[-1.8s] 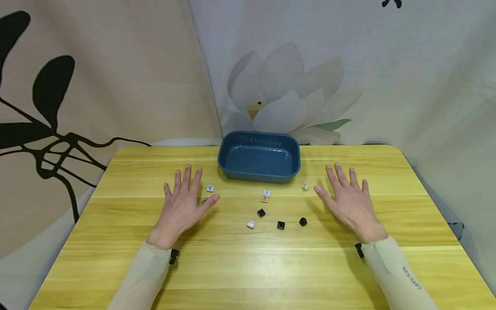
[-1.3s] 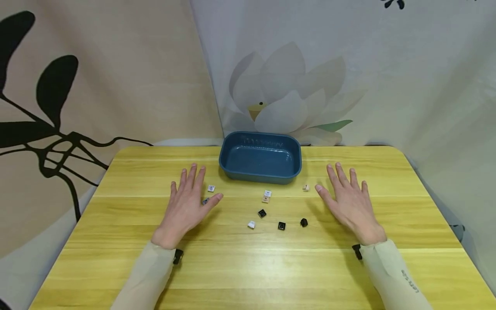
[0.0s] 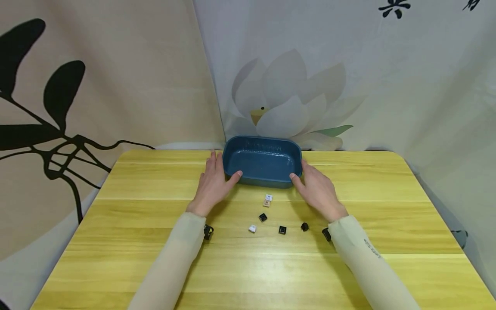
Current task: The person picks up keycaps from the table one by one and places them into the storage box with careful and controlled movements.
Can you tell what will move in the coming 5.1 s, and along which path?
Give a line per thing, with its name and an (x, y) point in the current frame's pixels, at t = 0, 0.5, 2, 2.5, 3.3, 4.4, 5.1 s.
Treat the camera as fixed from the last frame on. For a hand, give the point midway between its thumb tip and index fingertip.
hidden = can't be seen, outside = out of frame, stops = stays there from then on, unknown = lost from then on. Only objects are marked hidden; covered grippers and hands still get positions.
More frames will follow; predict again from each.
blue storage box: (263, 162) (262, 163) hidden hidden hidden (268, 174) (268, 174)
pale pink keycap: hidden hidden hidden (323, 192) (297, 175) hidden (277, 186)
right hand: (293, 166) (292, 167) (303, 195) (316, 190) (289, 176) (267, 181) (270, 173)

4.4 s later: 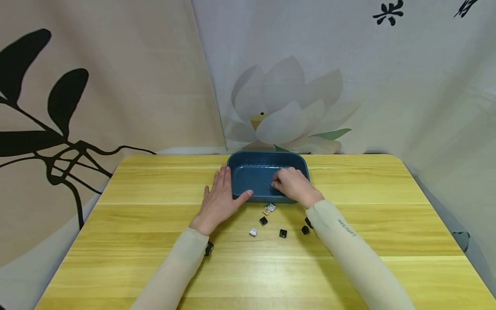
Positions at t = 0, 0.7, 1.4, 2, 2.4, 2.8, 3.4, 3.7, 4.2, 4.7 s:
black keycap: (305, 230) (305, 230) (305, 230) (305, 230) (305, 230) (305, 230) (307, 230) (306, 230) (303, 226) (304, 213)
right hand: (267, 185) (270, 176) (280, 189) (292, 210) (297, 218) (296, 223) (296, 229) (297, 231) (294, 228) (295, 214)

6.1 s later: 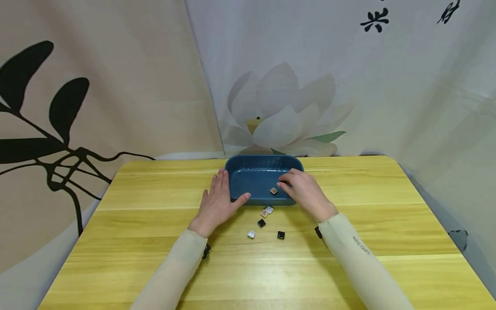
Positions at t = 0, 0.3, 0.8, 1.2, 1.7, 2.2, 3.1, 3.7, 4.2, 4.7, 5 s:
black keycap: (282, 184) hidden hidden hidden hidden hidden (287, 194) stops
right hand: (273, 185) (272, 187) (270, 188) (269, 184) (269, 186) (277, 197) (272, 227) (270, 240) (271, 240) stops

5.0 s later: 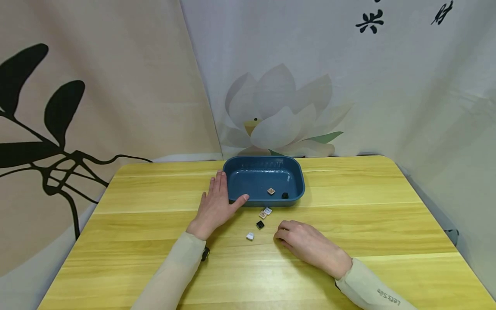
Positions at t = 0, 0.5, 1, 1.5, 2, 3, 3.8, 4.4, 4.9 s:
black keycap: hidden hidden (284, 225) (284, 207) (281, 189) (276, 174) hidden hidden (271, 184)
right hand: (273, 240) (275, 237) (276, 226) (275, 209) (271, 191) (266, 176) (262, 180) (263, 180) (269, 178)

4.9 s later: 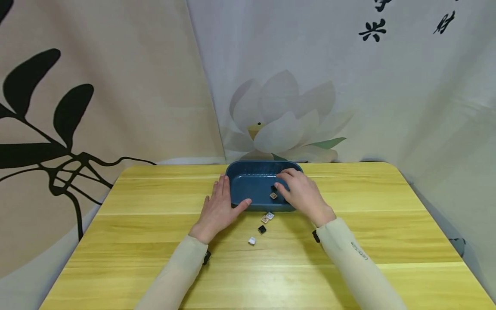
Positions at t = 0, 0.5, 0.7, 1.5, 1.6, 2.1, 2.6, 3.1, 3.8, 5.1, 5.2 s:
right hand: (271, 182) (267, 196) (264, 202) (244, 236) (242, 239) (239, 248) (245, 246) (251, 248) (253, 239) (270, 203) (271, 200)

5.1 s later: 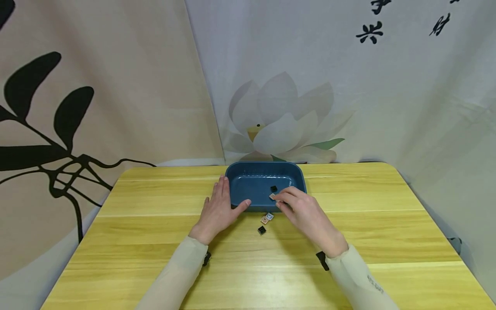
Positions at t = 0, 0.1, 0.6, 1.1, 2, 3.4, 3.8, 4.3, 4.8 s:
right hand: (270, 203) (270, 201) (271, 190) (271, 186) (270, 184) (257, 226) (253, 236) (250, 240) (256, 242)

